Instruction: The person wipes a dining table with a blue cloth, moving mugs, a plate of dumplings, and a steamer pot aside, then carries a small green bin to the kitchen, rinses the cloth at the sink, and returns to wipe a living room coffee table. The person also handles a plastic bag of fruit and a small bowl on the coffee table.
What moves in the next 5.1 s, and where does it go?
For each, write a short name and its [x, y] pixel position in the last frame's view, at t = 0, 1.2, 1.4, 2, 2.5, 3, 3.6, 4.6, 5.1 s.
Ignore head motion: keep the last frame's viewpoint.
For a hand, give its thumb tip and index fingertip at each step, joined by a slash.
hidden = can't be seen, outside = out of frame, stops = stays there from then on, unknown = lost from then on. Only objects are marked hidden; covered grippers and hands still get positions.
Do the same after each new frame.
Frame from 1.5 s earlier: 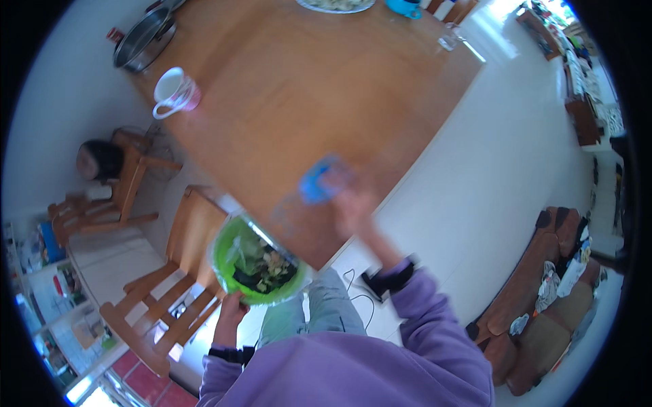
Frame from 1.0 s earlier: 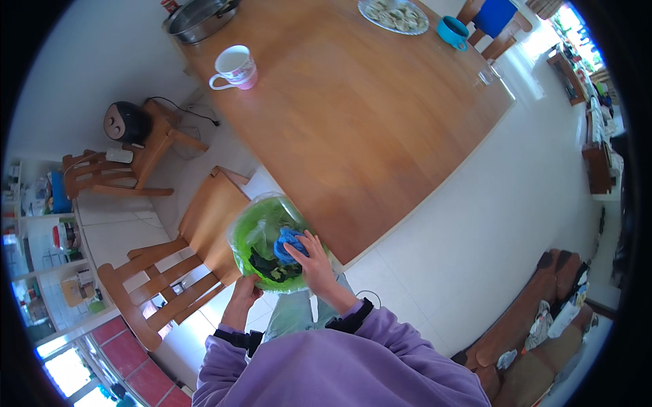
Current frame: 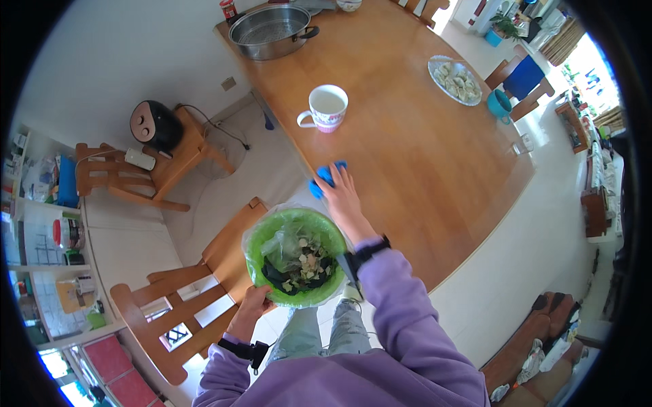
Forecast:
blue cloth: [326, 179] [360, 148] [363, 155] [363, 155] [363, 155] [363, 155] [363, 155] [321, 164] [393, 127]
small green bin with plastic liner: [296, 256] [252, 204] [252, 202] [252, 199] [245, 191] [228, 183] [230, 202] [238, 163] [231, 148]
white and pink mug: [327, 108] [327, 108] [327, 108] [363, 96] [478, 169] [478, 175] stops
left hand: [270, 288]/[272, 285] [228, 236]/[228, 231] [229, 234]/[230, 231] [229, 232]/[229, 229] [225, 226]/[224, 225] [214, 223]/[213, 222] [214, 238]/[214, 238] [217, 191]/[215, 192] [209, 168]/[208, 169]
right hand: [330, 193]/[320, 178] [362, 165]/[354, 142] [347, 160]/[368, 116] [348, 120]/[372, 97] [469, 173]/[493, 170] [402, 265]/[425, 238] [385, 286]/[411, 252] [331, 184]/[331, 166] [389, 143]/[398, 132]

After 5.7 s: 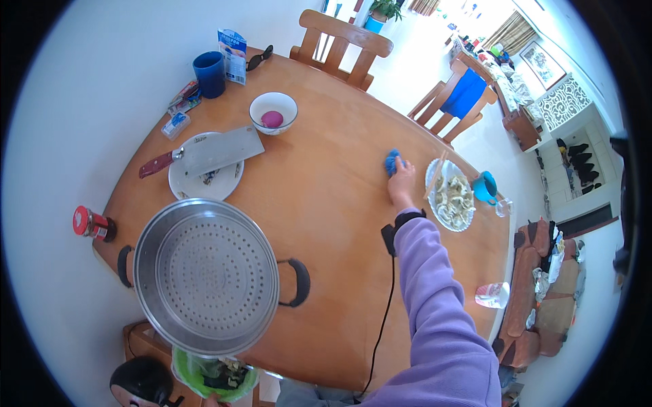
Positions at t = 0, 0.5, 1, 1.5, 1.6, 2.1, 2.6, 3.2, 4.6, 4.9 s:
blue cloth: [392, 163] [324, 129] [273, 170] [326, 258] [351, 226] [236, 375] [422, 330] [334, 347] stops
small green bin with plastic liner: [215, 372] [220, 389] [219, 382] [222, 375] [223, 372] [218, 365] [227, 362] [234, 343] [253, 346] [253, 346]
left hand: [217, 389]/[216, 388] [218, 396]/[220, 401] [217, 393]/[218, 396] [221, 390]/[219, 386] [220, 389]/[218, 384] [223, 391]/[222, 388] [228, 394]/[226, 394] [230, 374]/[229, 372] [154, 328]/[156, 314] [130, 270]/[129, 258]
right hand: [398, 172]/[397, 157] [327, 135]/[322, 122] [284, 181]/[268, 169] [345, 260]/[330, 249] [360, 231]/[350, 214] [254, 379]/[236, 378] [419, 343]/[417, 333] [344, 350]/[347, 324] [406, 353]/[410, 331] [338, 298]/[331, 259]

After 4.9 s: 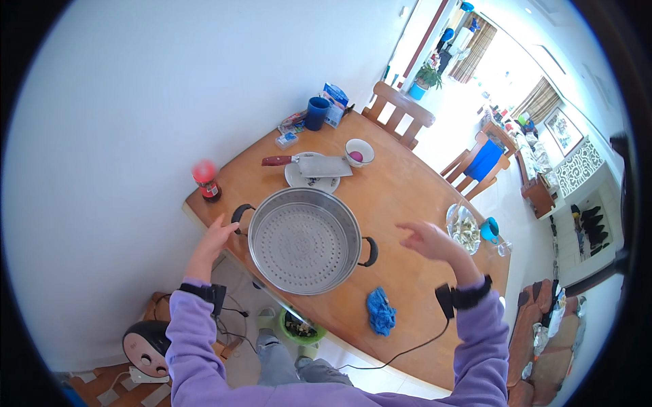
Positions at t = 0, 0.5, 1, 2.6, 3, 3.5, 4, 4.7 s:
blue cloth: [381, 311] [381, 311] [381, 311] [381, 311] [381, 311] [378, 307] [439, 255] [366, 207]
steel steamer pot: [305, 240] [306, 249] [302, 254] [321, 170] stops
cleaver with red handle: [316, 166] [302, 163] [319, 171] stops
left hand: [236, 224]/[229, 219] [250, 247]/[259, 241] [247, 266]/[257, 248] [265, 192]/[271, 192] [235, 229]/[246, 229] [241, 313]/[247, 313] [266, 339]/[267, 341] [287, 338]/[285, 338]
right hand: [405, 244]/[401, 227] [305, 172]/[305, 161] [296, 170]/[293, 166] [318, 194]/[310, 194] [321, 184]/[306, 175] [377, 329]/[377, 311] [440, 260]/[444, 256] [368, 207]/[368, 195]

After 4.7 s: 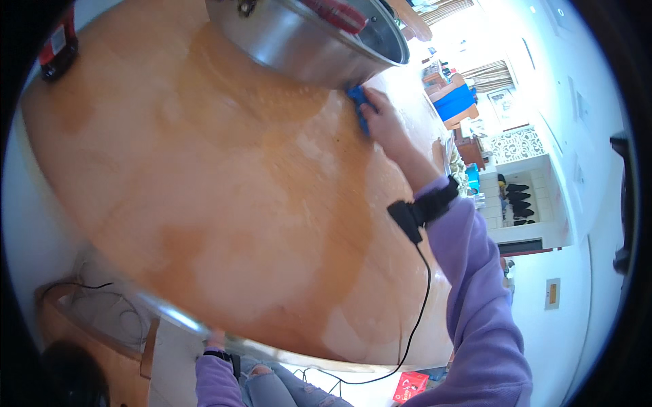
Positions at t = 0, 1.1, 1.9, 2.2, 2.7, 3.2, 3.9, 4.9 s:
blue cloth: [360, 107] [391, 159] [369, 193] [384, 222] [184, 6] [192, 222] [373, 302] [482, 293]
small green bin with plastic liner: hidden [179, 331] [163, 334] [162, 335] [151, 328] [160, 331] [175, 337] [180, 336]
left hand: [215, 314]/[212, 313] [180, 386]/[175, 379] [168, 392]/[165, 384] [168, 391]/[167, 383] [162, 387]/[158, 378] [161, 385]/[155, 376] [165, 382]/[161, 377] [168, 380]/[161, 371]
right hand: [363, 108]/[362, 89] [370, 171]/[380, 157] [369, 235]/[364, 214] [358, 254]/[365, 230] [164, 37]/[182, 10] [256, 254]/[215, 234] [390, 286]/[364, 266] [504, 269]/[497, 250]

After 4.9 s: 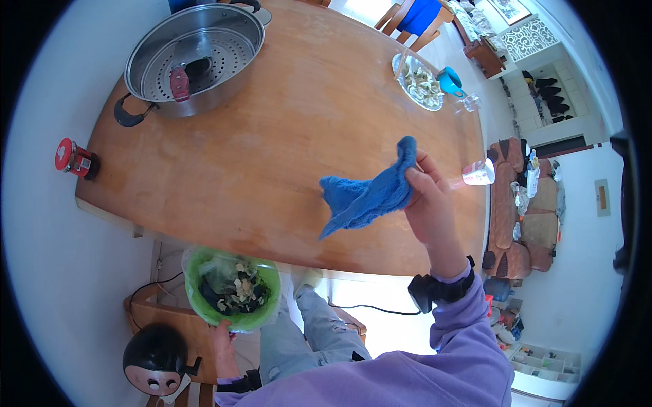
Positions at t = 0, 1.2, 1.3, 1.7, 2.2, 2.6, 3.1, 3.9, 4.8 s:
blue cloth: [367, 197] [356, 209] [357, 208] [403, 229] [355, 221] [434, 253] [254, 192] [302, 166] [282, 107]
small green bin with plastic liner: [232, 287] [236, 287] [236, 286] [239, 286] [243, 288] [246, 291] [237, 291] [224, 285] [210, 280]
right hand: [409, 172]/[401, 155] [395, 208]/[393, 194] [405, 212]/[404, 199] [455, 188]/[450, 187] [353, 238]/[361, 204] [429, 261]/[435, 247] [264, 228]/[252, 208] [300, 196]/[300, 174] [280, 130]/[276, 117]

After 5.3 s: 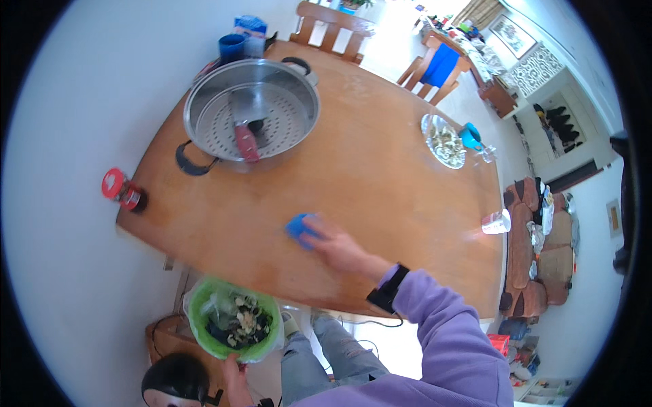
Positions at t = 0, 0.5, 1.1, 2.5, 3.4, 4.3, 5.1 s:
blue cloth: [303, 230] [388, 115] [345, 65] [414, 112] [418, 165] [438, 198] [433, 192]
small green bin with plastic liner: [234, 319] [221, 330] hidden hidden [241, 320] [248, 322] hidden
left hand: [236, 353]/[232, 348] [231, 356]/[232, 351] [230, 330]/[232, 328] [235, 292]/[237, 292] [241, 288]/[243, 288] [247, 296]/[249, 295] [276, 331]/[276, 330]
right hand: [322, 247]/[306, 235] [387, 127]/[387, 113] [345, 74]/[341, 65] [405, 117]/[411, 112] [418, 179]/[419, 164] [433, 216]/[435, 201] [440, 206]/[437, 195]

